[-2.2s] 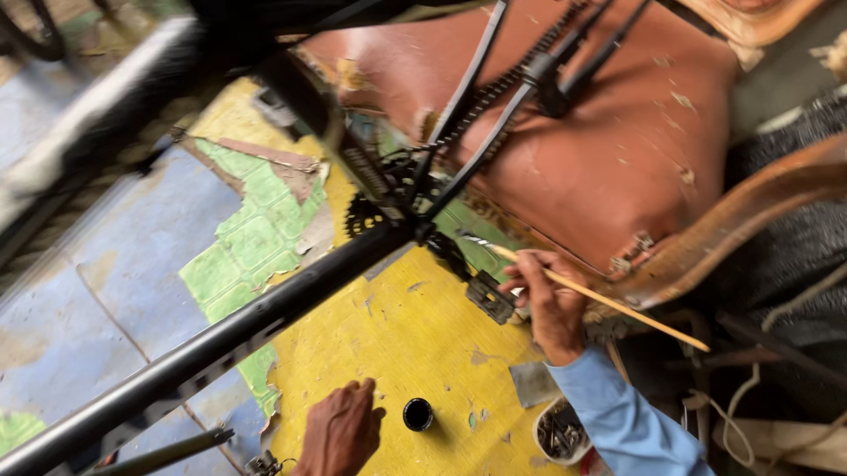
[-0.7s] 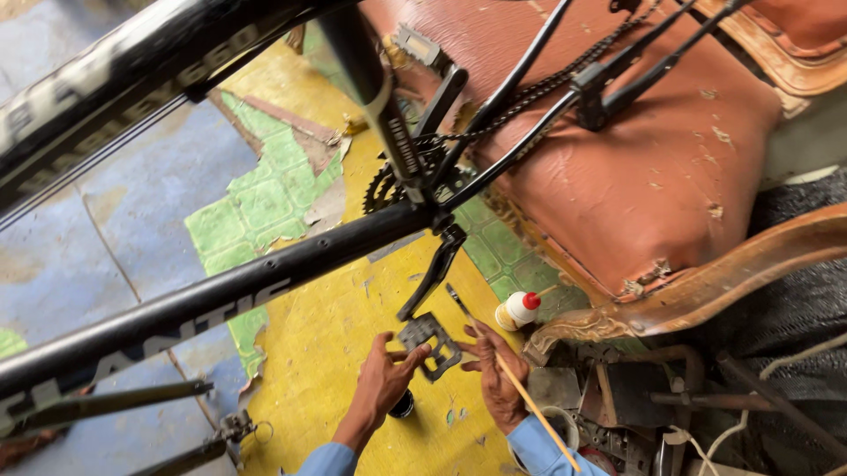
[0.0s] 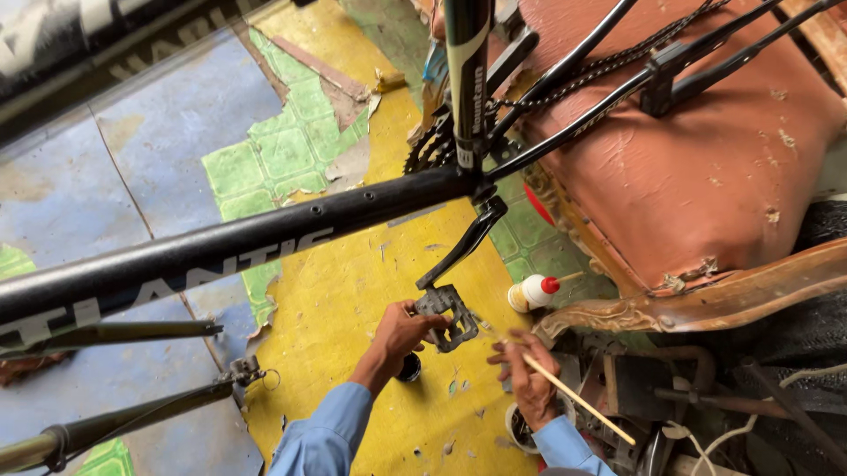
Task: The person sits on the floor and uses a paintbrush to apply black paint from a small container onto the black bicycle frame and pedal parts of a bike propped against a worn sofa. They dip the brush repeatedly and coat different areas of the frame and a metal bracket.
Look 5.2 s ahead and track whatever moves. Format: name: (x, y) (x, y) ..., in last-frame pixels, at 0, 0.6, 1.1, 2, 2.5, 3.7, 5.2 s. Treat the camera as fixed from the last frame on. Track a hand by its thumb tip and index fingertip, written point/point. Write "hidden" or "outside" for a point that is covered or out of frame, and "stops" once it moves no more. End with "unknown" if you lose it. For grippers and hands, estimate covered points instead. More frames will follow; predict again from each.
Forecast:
wooden-handled paintbrush: (553, 381) (486, 393) (470, 384) (464, 383) (491, 391) (516, 335) (525, 330)
left hand: (449, 318)/(437, 321) (421, 333)/(400, 315) (361, 344)/(357, 334) (368, 350)/(358, 338) (360, 346)/(357, 337) (459, 314)/(446, 323) (454, 316)/(445, 327)
right hand: (511, 342)/(508, 329) (443, 377)/(447, 372) (428, 375)/(432, 373) (425, 375)/(429, 373) (447, 380)/(450, 378) (452, 301)/(452, 295) (465, 290)/(465, 283)

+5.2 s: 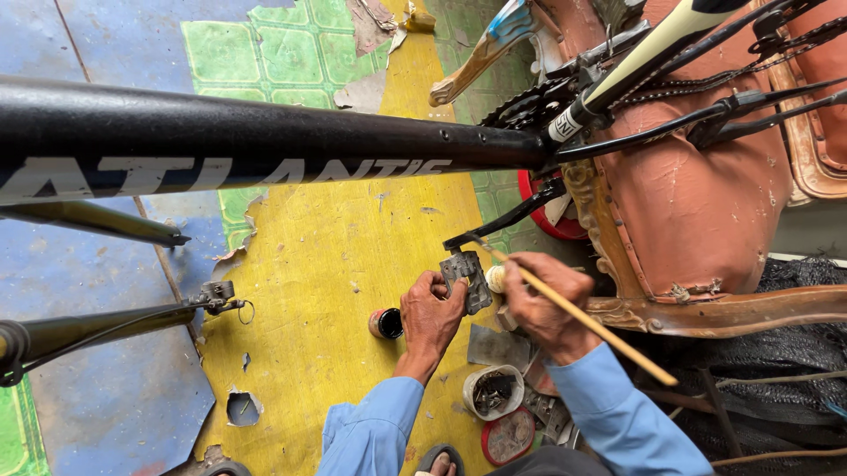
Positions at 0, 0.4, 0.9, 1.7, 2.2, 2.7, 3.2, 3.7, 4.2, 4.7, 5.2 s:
wooden-handled paintbrush: (570, 308) (580, 313) (614, 322) (572, 319) (502, 256) (532, 274) (552, 294) (570, 308) (558, 325) (562, 317) (571, 338)
grey bicycle pedal on black crank arm: (466, 282) (467, 281) (466, 281) (464, 282) (464, 284) (466, 283) (466, 283) (460, 282) (442, 282) (430, 279) (433, 281)
left hand: (462, 282)/(446, 290) (460, 282)/(445, 288) (460, 281)/(445, 288) (458, 282)/(443, 288) (462, 281)/(445, 287) (462, 281)/(447, 287) (461, 281)/(445, 287) (455, 282)/(441, 285) (439, 281)/(431, 284) (437, 279)/(420, 286) (456, 297)/(418, 292)
right hand: (514, 259)/(514, 252) (529, 255)/(529, 247) (544, 257)/(546, 248) (510, 277)/(513, 268) (458, 249)/(466, 250) (473, 256)/(477, 253) (487, 269)/(488, 261) (508, 271)/(508, 260) (520, 276)/(522, 265) (534, 269)/(538, 261) (534, 289)/(545, 281)

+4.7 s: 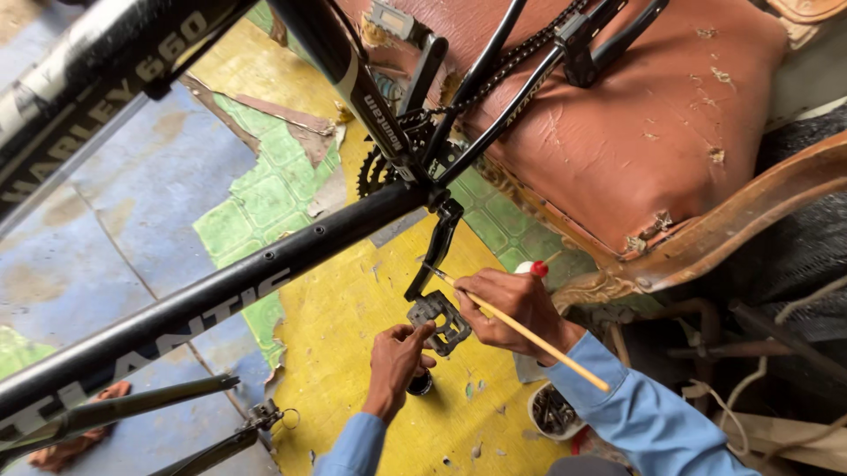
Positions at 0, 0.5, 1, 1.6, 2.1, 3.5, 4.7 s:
wooden-handled paintbrush: (515, 325) (545, 340) (531, 336) (521, 316) (525, 324) (535, 311) (515, 359)
left hand: (430, 325)/(428, 335) (435, 341)/(419, 344) (441, 346)/(429, 351) (448, 343)/(440, 356) (440, 345)/(441, 356) (435, 348)/(435, 362) (434, 348)/(434, 362)
right hand: (467, 291)/(464, 283) (485, 307)/(489, 296) (479, 319)/(480, 311) (464, 311)/(463, 303) (465, 315)/(464, 306) (475, 303)/(474, 295) (473, 325)/(475, 315)

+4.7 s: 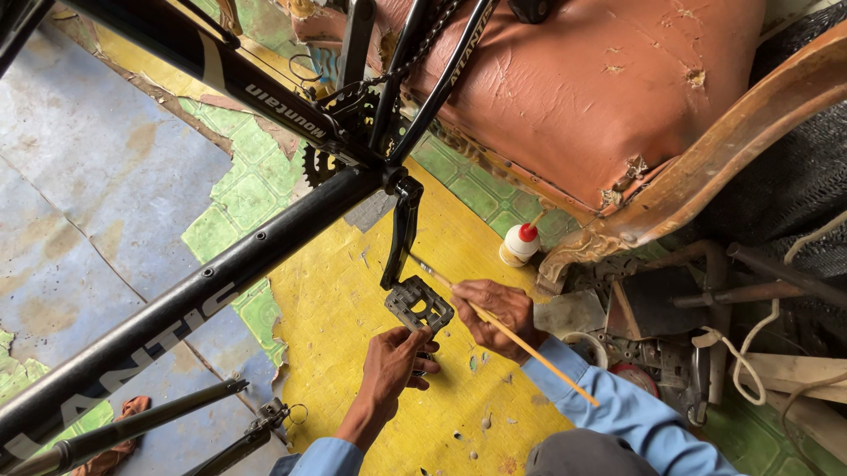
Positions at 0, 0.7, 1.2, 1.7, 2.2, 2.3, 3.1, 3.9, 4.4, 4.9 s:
wooden-handled paintbrush: (503, 329) (515, 311) (509, 284) (515, 278) (511, 275) (519, 273) (506, 328) (511, 318) (489, 325) (482, 298)
grey bicycle pedal on black crank arm: (418, 307) (419, 306) (419, 307) (419, 307) (419, 307) (419, 307) (419, 308) (422, 304) (433, 300) (441, 292)
left hand: (425, 326)/(430, 339) (425, 327)/(430, 340) (427, 326)/(431, 341) (427, 326)/(431, 341) (427, 327)/(431, 341) (427, 327)/(431, 341) (425, 328)/(430, 340) (431, 327)/(434, 339) (445, 318)/(447, 335) (456, 311)/(454, 326)
right hand: (457, 300)/(456, 289) (468, 285)/(465, 275) (457, 287)/(452, 279) (457, 280)/(455, 272) (452, 279)/(451, 271) (458, 273)/(458, 265) (457, 305)/(457, 299) (461, 283)/(462, 275) (435, 276)/(432, 264) (423, 248)/(416, 235)

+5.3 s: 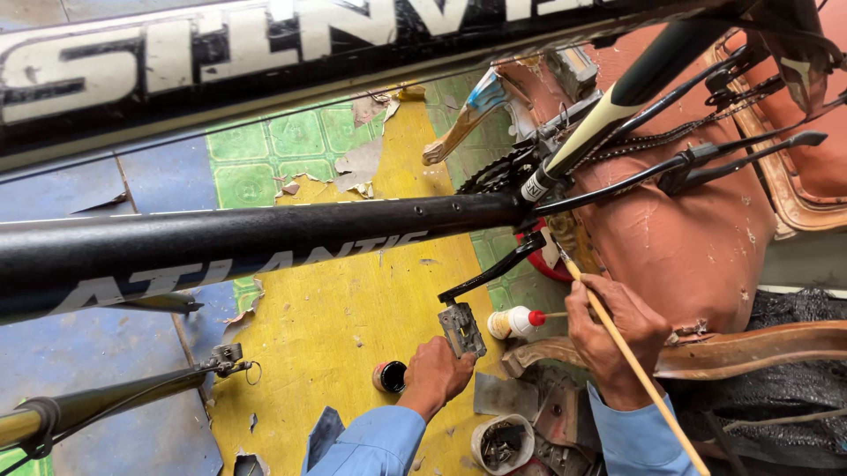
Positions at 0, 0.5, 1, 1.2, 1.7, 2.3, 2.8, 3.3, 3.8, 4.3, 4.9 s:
wooden-handled paintbrush: (625, 349) (683, 289) (632, 216) (606, 213) (615, 207) (642, 212) (659, 400) (571, 430) (549, 450) (532, 446) (523, 421)
grey bicycle pedal on black crank arm: (462, 331) (460, 330) (461, 331) (461, 331) (462, 331) (462, 332) (458, 335) (459, 329) (482, 313) (512, 301) (528, 305)
left hand: (472, 357)/(446, 359) (476, 353)/(449, 357) (479, 352)/(452, 353) (480, 352)/(452, 352) (481, 353)/(454, 353) (480, 353)/(452, 354) (468, 361)/(437, 374) (466, 339)/(455, 357) (490, 323)/(478, 339) (514, 318)/(508, 321) (473, 323)/(455, 312)
right hand: (568, 286)/(574, 274) (594, 257)/(592, 248) (544, 227)/(545, 221) (537, 229)/(539, 225) (546, 225)/(551, 223) (567, 223)/(572, 225) (633, 363)/(624, 357) (533, 393)/(526, 386) (517, 412)/(509, 408) (517, 424)/(510, 419) (482, 398)/(479, 391)

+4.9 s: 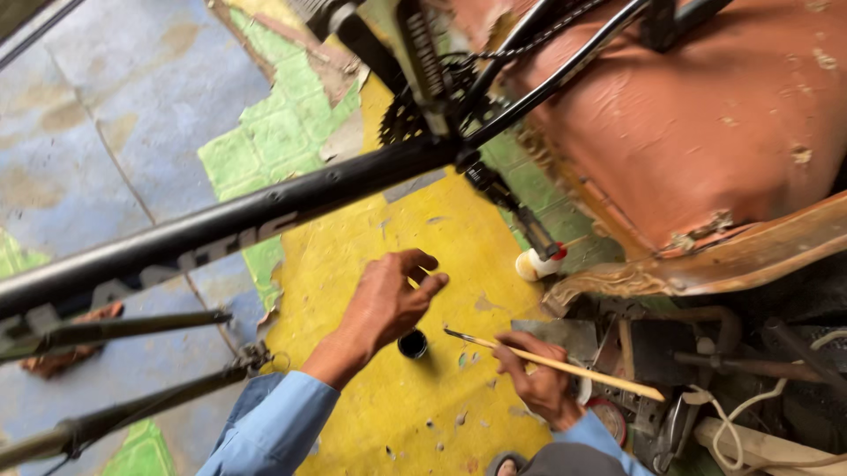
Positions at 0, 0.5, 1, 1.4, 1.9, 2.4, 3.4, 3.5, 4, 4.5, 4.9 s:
wooden-handled paintbrush: (552, 364) (468, 349) (466, 347) (466, 350) (500, 349) (651, 340) (669, 320) (663, 314) (565, 360) (520, 343) (532, 379)
left hand: (442, 277)/(430, 268) (408, 304)/(395, 292) (398, 307)/(378, 314) (407, 310)/(386, 315) (398, 318)/(386, 300) (400, 311)/(385, 299) (542, 256)/(524, 252) (540, 275)/(528, 264) (367, 322)/(359, 323) (376, 342)/(358, 342) (369, 343)/(356, 345)
right hand: (500, 348)/(499, 340) (433, 347)/(435, 343) (431, 346)/(432, 341) (432, 347)/(433, 342) (458, 344)/(457, 343) (593, 288)/(587, 275) (626, 275)/(625, 259) (627, 277)/(626, 260) (526, 329)/(522, 308) (509, 323)/(486, 302) (549, 379)/(507, 357)

